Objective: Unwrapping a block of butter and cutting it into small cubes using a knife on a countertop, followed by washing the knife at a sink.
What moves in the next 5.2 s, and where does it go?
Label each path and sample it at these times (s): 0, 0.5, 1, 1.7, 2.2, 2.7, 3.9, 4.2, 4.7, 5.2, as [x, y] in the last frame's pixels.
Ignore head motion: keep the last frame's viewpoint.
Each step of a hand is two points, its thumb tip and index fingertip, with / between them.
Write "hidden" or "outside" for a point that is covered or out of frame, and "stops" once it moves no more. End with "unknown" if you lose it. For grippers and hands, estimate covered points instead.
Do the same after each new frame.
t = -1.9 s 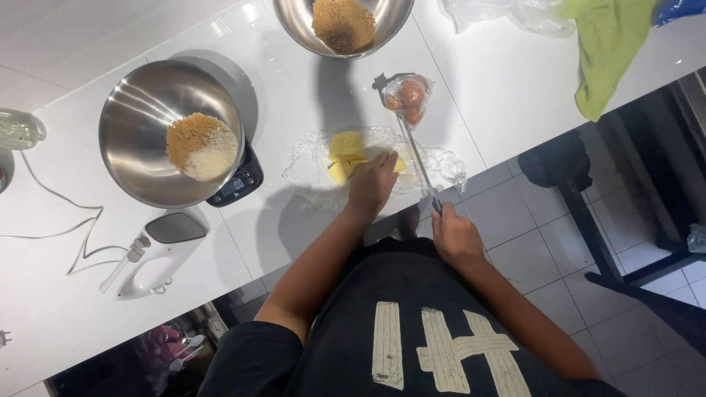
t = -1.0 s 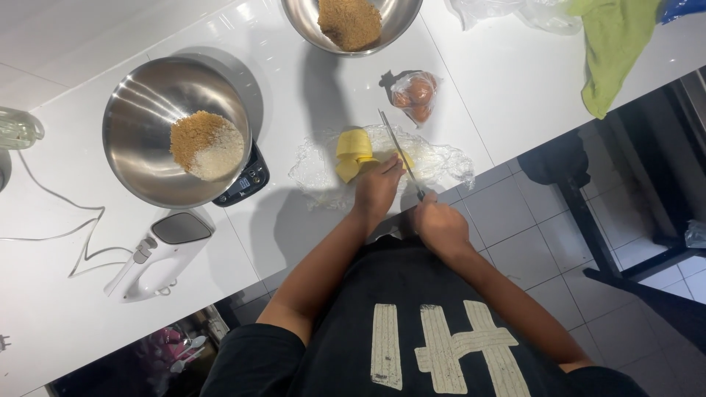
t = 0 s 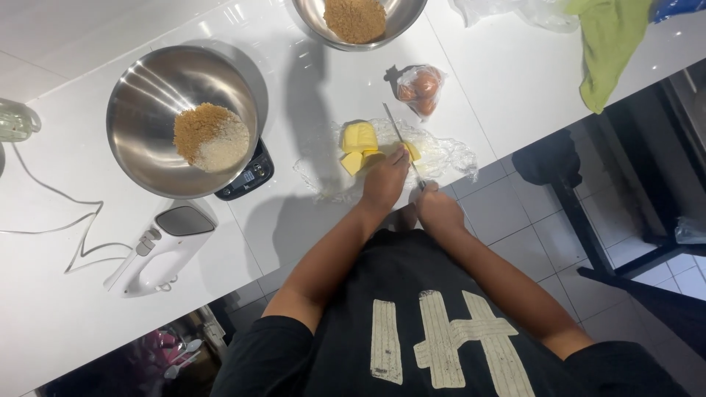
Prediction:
long black-handled knife: [410, 161] [413, 163] [412, 165] [411, 159] [403, 166] [413, 177] [457, 123] [457, 129] [459, 137] [447, 152]
small block of butter: [408, 153] [412, 151] [412, 152] [400, 154] [399, 159] [402, 160] [422, 143] [414, 148] stops
left hand: [408, 163]/[407, 152] [408, 165]/[406, 155] [403, 168]/[409, 159] [406, 173]/[395, 138] [405, 162]/[398, 152] [407, 166]/[403, 157] [442, 140]/[402, 131] [438, 150]/[404, 146] [438, 154]/[407, 138] [403, 137]/[400, 133]
right hand: [423, 198]/[435, 192] [419, 190]/[434, 199] [418, 191]/[427, 203] [416, 195]/[424, 206] [416, 200]/[415, 216] [424, 208]/[421, 224] [492, 148]/[507, 158] [490, 151]/[502, 159] [496, 149]/[495, 149] [489, 162]/[499, 166]

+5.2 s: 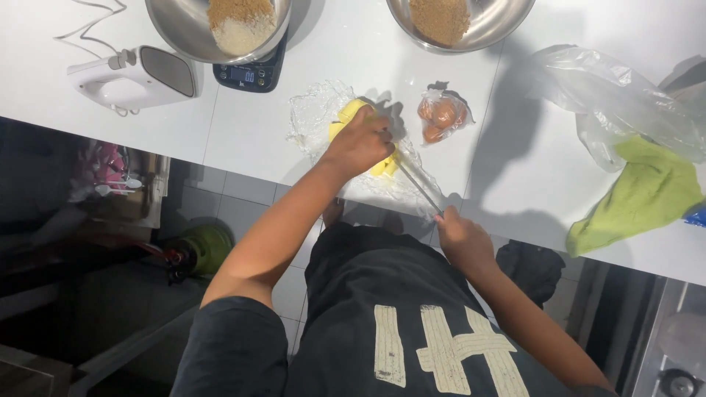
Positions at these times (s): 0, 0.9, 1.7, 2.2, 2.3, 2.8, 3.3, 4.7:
long black-handled knife: [416, 184] [401, 176] [395, 176] [380, 174] [377, 182] [366, 183] [364, 179] [350, 173]
left hand: [389, 142]/[390, 138] [388, 145]/[385, 149] [394, 144]/[403, 145] [368, 132]/[367, 140] [363, 142]/[364, 150] [374, 151]/[369, 154] [382, 155]/[372, 157] [365, 152]/[369, 152]
right hand: [439, 218]/[447, 229] [425, 216]/[431, 229] [416, 219]/[428, 233] [409, 220]/[420, 238] [404, 227]/[415, 245] [397, 227]/[403, 245] [397, 223]/[404, 238] [389, 222]/[398, 236]

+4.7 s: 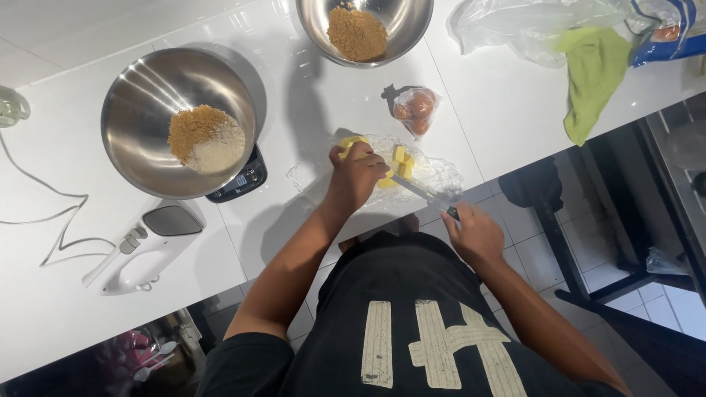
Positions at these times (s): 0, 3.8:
long black-handled knife: [421, 193] [596, 86]
left hand: [382, 174]/[384, 173] [582, 72]/[568, 40]
right hand: [443, 215]/[457, 221] outside

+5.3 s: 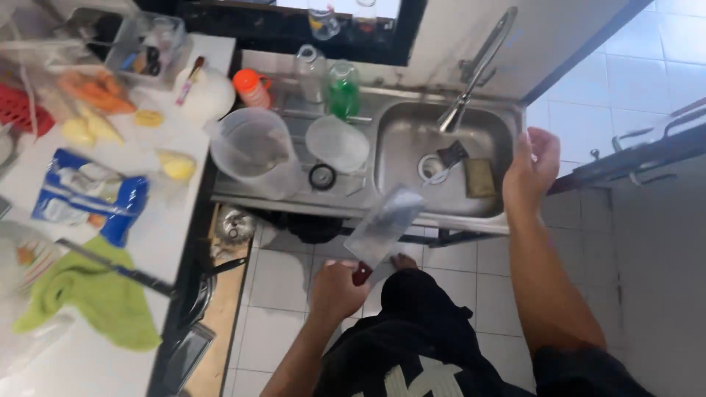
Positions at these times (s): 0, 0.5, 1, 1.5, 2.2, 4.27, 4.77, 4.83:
cleaver with red-brown handle: [382, 229] [451, 148] [451, 158] [437, 155] [473, 151] [462, 156] [457, 150] [451, 151]
olive dish sponge: [480, 178] [480, 178] [480, 178] [495, 172] [427, 170] hidden hidden hidden
left hand: [369, 277]/[362, 286] [442, 181]/[437, 190] [437, 181]/[431, 183] [422, 184]/[416, 189] [430, 176]/[428, 180] [423, 176]/[426, 185] [420, 166]/[423, 174] [424, 166]/[427, 175]
right hand: [516, 133]/[523, 128] [512, 88]/[508, 90] [453, 136]/[467, 108] [484, 156]/[506, 146] [439, 142]/[439, 147] [471, 137]/[477, 135] [457, 138]/[462, 130] [445, 133]/[449, 125]

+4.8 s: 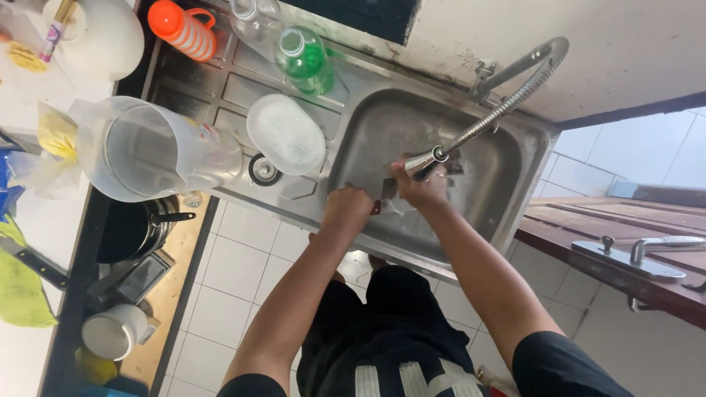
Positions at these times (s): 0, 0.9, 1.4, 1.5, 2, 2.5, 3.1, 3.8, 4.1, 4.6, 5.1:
cleaver with red-brown handle: [397, 192] [407, 199] [402, 174] [404, 176] [408, 163] [397, 155] [400, 157] [393, 164] [392, 164] [414, 172] [368, 173]
left hand: [360, 206]/[362, 216] [350, 214]/[351, 225] [402, 211]/[392, 221] [416, 213]/[406, 219] [422, 177]/[413, 174] [412, 171]/[401, 172] [416, 185]/[408, 185] [418, 181]/[393, 181] [408, 163]/[381, 174] [410, 173]/[406, 177] [374, 182]/[375, 192]
right hand: [397, 166]/[403, 158] [409, 175]/[432, 153] [412, 191]/[403, 199] [409, 192]/[408, 196] [421, 210]/[422, 186] [420, 211]/[424, 199] [421, 209]/[426, 197] [420, 218]/[424, 206] [425, 224]/[428, 210] [436, 218]/[442, 202] [393, 148]/[396, 153]

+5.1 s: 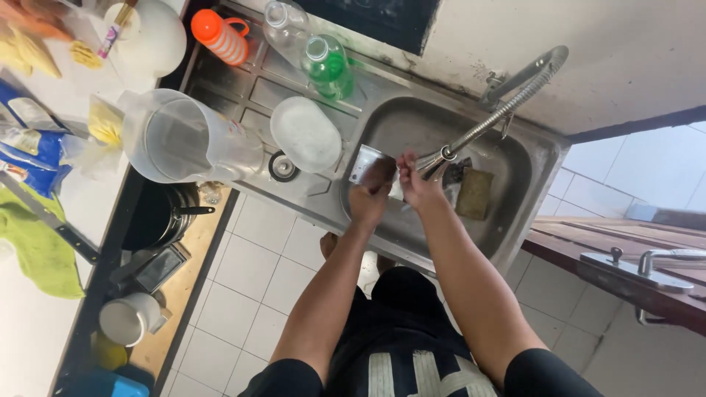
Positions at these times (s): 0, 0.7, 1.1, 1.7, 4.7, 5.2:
cleaver with red-brown handle: [381, 173] [428, 174] [431, 172] [406, 170] hidden hidden
green cloth: [39, 243] [39, 243] [39, 243] [39, 243] [39, 243] outside
left hand: [386, 182]/[387, 192] [409, 172]/[402, 169] [433, 185]/[420, 182] [416, 185]/[404, 185] [261, 218]/[264, 215] [54, 237]/[48, 245]
right hand: [406, 151]/[409, 156] [441, 206]/[450, 216] [443, 205]/[439, 218] [426, 203]/[423, 212] unknown

